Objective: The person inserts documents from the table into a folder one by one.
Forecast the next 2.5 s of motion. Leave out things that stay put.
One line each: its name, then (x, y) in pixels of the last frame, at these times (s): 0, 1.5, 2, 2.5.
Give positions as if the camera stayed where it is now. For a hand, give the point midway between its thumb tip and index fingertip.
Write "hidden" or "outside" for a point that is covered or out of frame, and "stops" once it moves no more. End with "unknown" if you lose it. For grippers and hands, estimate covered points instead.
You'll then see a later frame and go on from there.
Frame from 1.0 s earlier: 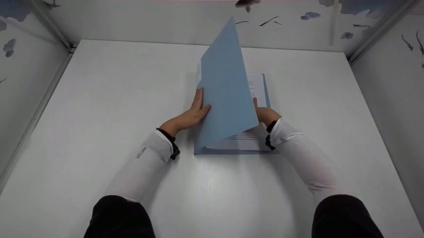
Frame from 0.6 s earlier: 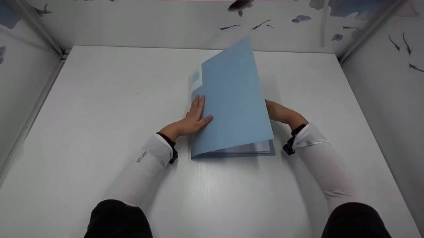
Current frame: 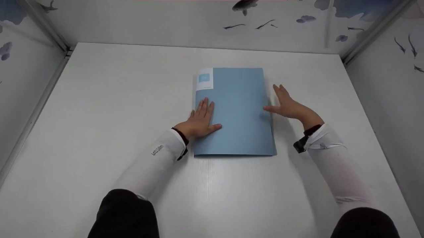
light blue document folder: (234, 110) (230, 108) (224, 87) (224, 81)
left hand: (221, 114) (223, 138) (216, 118) (214, 113)
right hand: (271, 98) (239, 135) (240, 118) (242, 114)

